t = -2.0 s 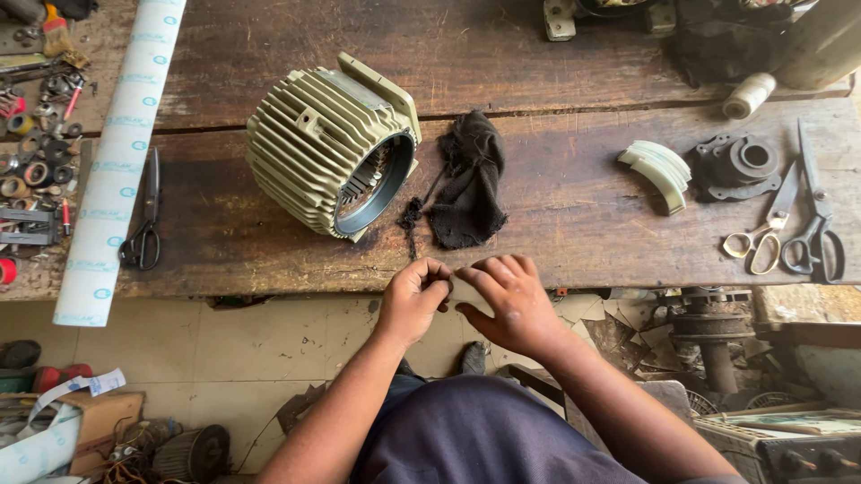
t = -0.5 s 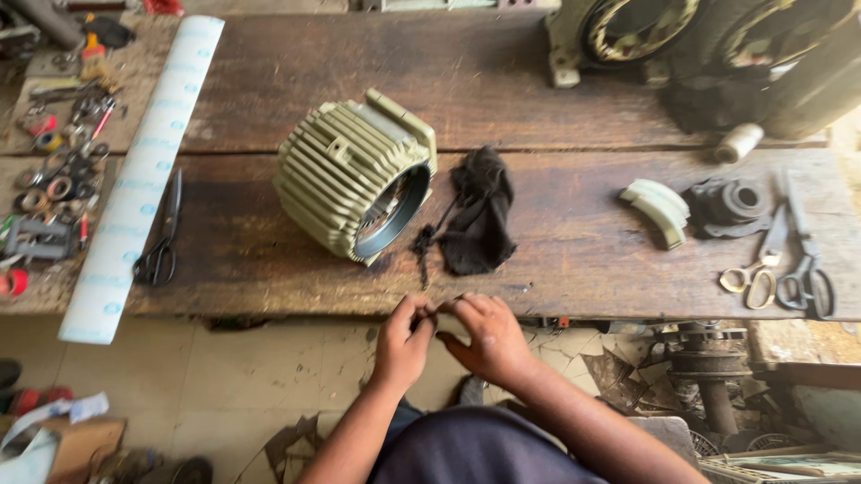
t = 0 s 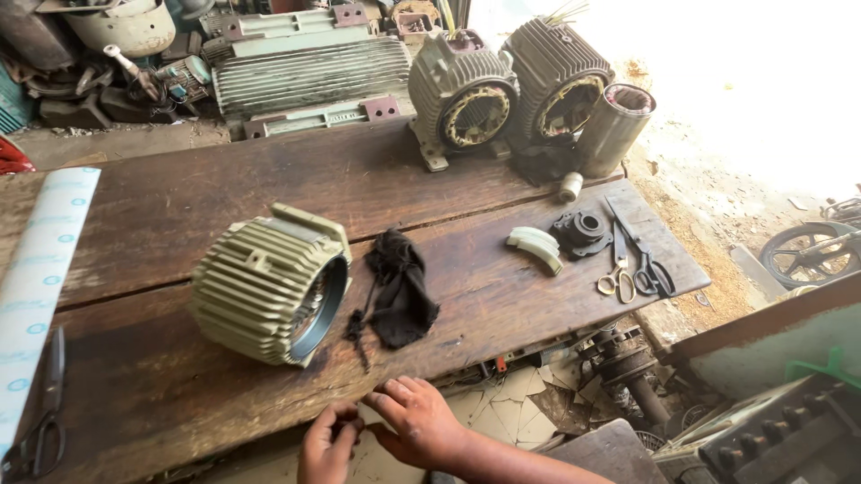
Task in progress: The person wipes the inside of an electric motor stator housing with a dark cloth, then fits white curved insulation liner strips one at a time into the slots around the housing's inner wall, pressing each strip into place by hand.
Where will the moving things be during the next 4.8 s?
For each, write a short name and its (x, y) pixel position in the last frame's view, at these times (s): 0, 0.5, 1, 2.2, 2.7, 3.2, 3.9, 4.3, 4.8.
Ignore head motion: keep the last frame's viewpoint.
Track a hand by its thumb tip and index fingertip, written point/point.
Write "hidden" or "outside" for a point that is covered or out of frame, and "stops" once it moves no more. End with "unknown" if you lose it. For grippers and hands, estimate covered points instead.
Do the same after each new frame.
dark cloth: (400, 289) (400, 289) (400, 289) (390, 279) (475, 180) (526, 180) stops
white curved insulation strip: (363, 407) (325, 449) (322, 462) (366, 435) (373, 434) (335, 391) (345, 396) stops
left hand: (357, 421)/(359, 411) (323, 441)/(327, 438) (306, 463)/(307, 453) (329, 438)/(328, 434) (334, 438)/(336, 433) (325, 405)/(328, 401) (337, 406)/(333, 400) (332, 404)/(332, 402) (338, 409)/(333, 402)
right hand: (376, 434)/(367, 397) (337, 469)/(327, 455) (327, 476)/(318, 452) (359, 353)/(361, 317) (481, 210)/(477, 180) (352, 420)/(336, 380) (359, 404)/(340, 379) (359, 411)/(339, 384) (361, 417)/(342, 390)

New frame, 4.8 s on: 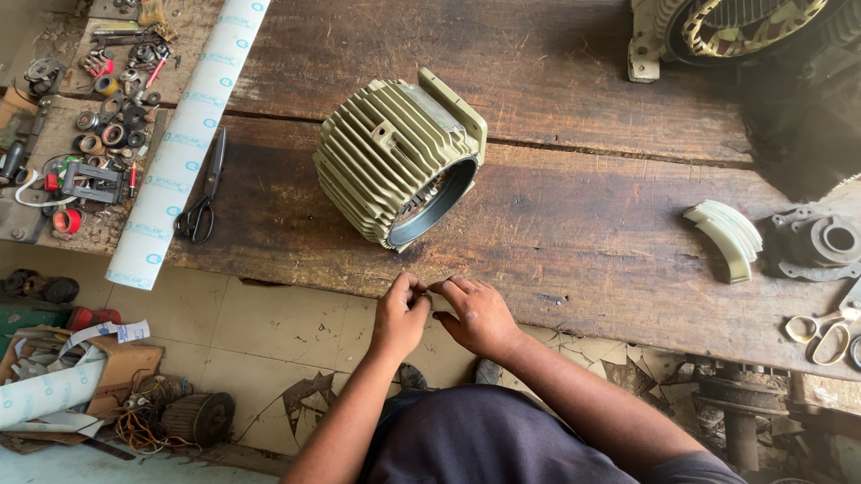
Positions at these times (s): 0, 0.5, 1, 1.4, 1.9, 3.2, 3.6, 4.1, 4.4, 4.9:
white curved insulation strip: (430, 292) (433, 295) (444, 299) (440, 298) (443, 236) (437, 229) (438, 225) (433, 223) (429, 214) (425, 222)
left hand: (425, 298)/(423, 291) (422, 299)/(424, 295) (421, 307)/(423, 292) (418, 299)/(419, 287) (419, 311)/(416, 288) (397, 331)/(403, 304) (401, 332)/(405, 304) (437, 300)/(420, 238) (426, 299)/(410, 241) (419, 294)/(405, 239)
right hand: (441, 319)/(434, 287) (435, 317)/(436, 291) (432, 316)/(440, 291) (432, 308)/(435, 287) (435, 236)/(440, 224) (429, 227)/(439, 221) (432, 225)/(441, 215) (433, 242)/(441, 229) (424, 232)/(434, 225) (427, 245)/(433, 235)

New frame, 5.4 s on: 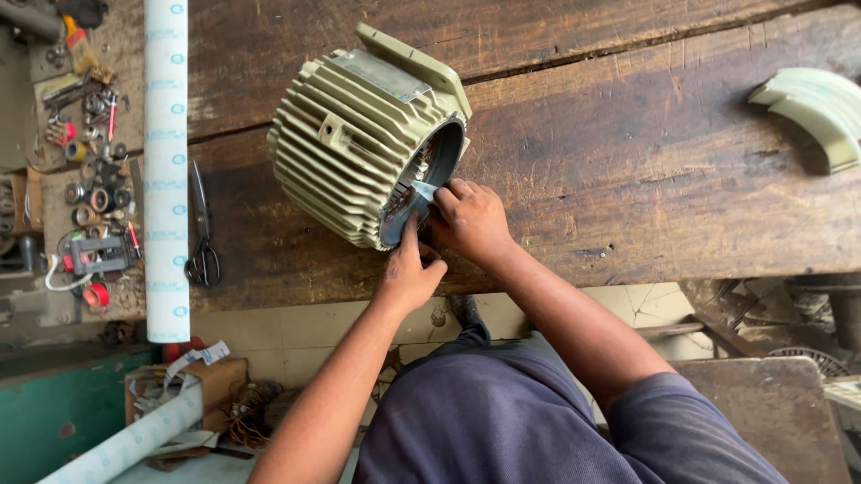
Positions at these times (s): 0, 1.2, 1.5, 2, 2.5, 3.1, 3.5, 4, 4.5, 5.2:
white curved insulation strip: (425, 191) (423, 193) (423, 190) (422, 193) (423, 189) (422, 188) (423, 188) hidden hidden (427, 139)
left hand: (439, 264)/(408, 211) (445, 267)/(412, 214) (445, 267)/(414, 213) (446, 268)/(416, 214) (445, 270)/(417, 214) (446, 270)/(418, 214) (443, 266)/(414, 210) (442, 270)/(420, 221) (361, 243)/(363, 240) (440, 150)/(449, 143)
right hand: (435, 214)/(443, 203) (431, 204)/(431, 191) (427, 194)/(431, 183) (427, 195)/(431, 187) (432, 189)/(432, 183) (430, 188)/(434, 183) (427, 186)/(432, 181) (425, 190)/(433, 181) (452, 200)/(456, 191) (397, 115)/(407, 113)

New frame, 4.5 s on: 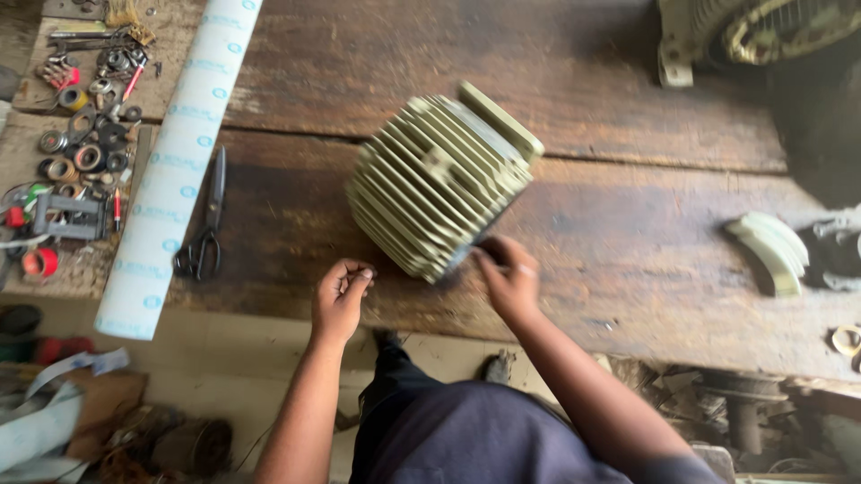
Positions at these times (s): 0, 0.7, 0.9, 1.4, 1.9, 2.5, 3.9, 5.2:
white curved insulation strip: hidden (461, 192) (476, 206) (476, 227) (472, 226) (468, 225) hidden hidden
left hand: (369, 271)/(371, 269) (467, 204)/(474, 200) (481, 214)/(489, 211) (480, 240)/(477, 247) (477, 242)/(471, 248) (466, 237)/(474, 231) (393, 162)/(400, 168) (554, 316)/(558, 312)
right hand: (476, 251)/(480, 244) (447, 164)/(452, 165) (471, 188)/(477, 193) (472, 203)/(481, 214) (460, 205)/(473, 209) (463, 203)/(475, 206) (421, 169)/(428, 147) (728, 280)/(736, 281)

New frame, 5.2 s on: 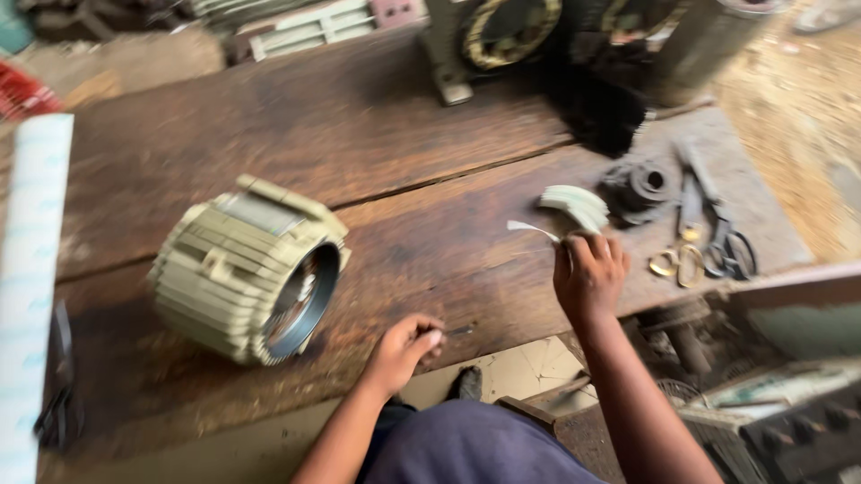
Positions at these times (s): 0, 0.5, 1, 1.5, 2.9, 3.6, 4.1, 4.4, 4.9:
white curved insulation strip: (535, 230) (384, 340) (334, 354) (339, 361) (345, 368) (359, 365) (367, 363) (373, 365) (373, 369)
left hand: (435, 335)/(441, 329) (380, 346)/(391, 340) (335, 360)/(338, 356) (350, 354)/(349, 342) (342, 376)/(339, 368) (357, 365)/(357, 362) (362, 366)/(358, 361) (365, 372)/(359, 358) (362, 364)/(361, 359)
right hand: (558, 247)/(564, 245) (403, 364)/(391, 327) (358, 378)/(331, 351) (338, 399)/(334, 366) (360, 390)/(343, 361) (379, 393)/(358, 362) (384, 389)/(367, 358) stops

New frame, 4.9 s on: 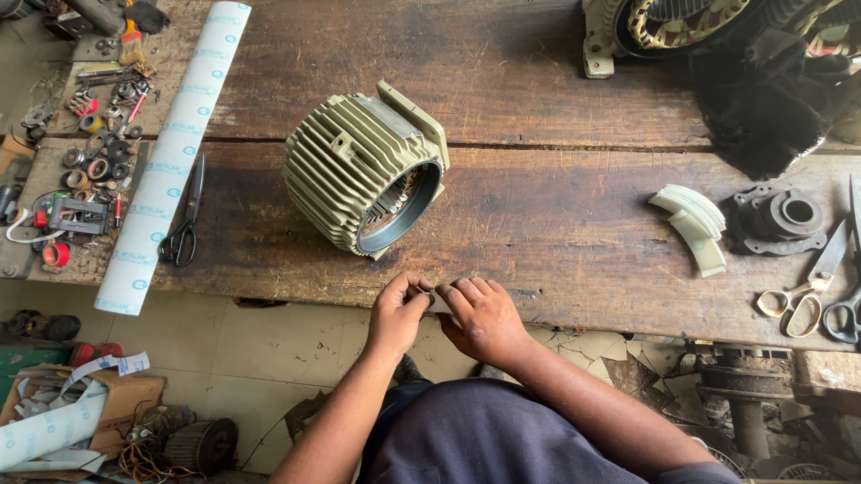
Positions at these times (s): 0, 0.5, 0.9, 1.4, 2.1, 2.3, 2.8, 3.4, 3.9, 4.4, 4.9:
white curved insulation strip: (439, 301) (441, 305) (440, 296) (433, 293) (432, 291) (435, 291) (434, 287) (439, 286) (434, 296) (410, 240) (404, 233)
left hand: (429, 296)/(429, 291) (426, 297)/(428, 291) (428, 299)/(430, 289) (427, 298)/(427, 286) (421, 290)/(424, 288) (423, 283)/(424, 280) (422, 286)/(424, 277) (418, 295)/(425, 280) (419, 299)/(419, 287) (403, 306)/(397, 284) (411, 302)/(390, 260)
right hand: (446, 321)/(441, 286) (442, 323)/(439, 288) (443, 321)/(440, 287) (442, 314)/(435, 283) (435, 306)/(430, 277) (435, 304)/(430, 273) (433, 308)/(432, 275) (436, 299)/(438, 276) (429, 306)/(429, 284) (406, 242)/(411, 228) (399, 235)/(403, 225)

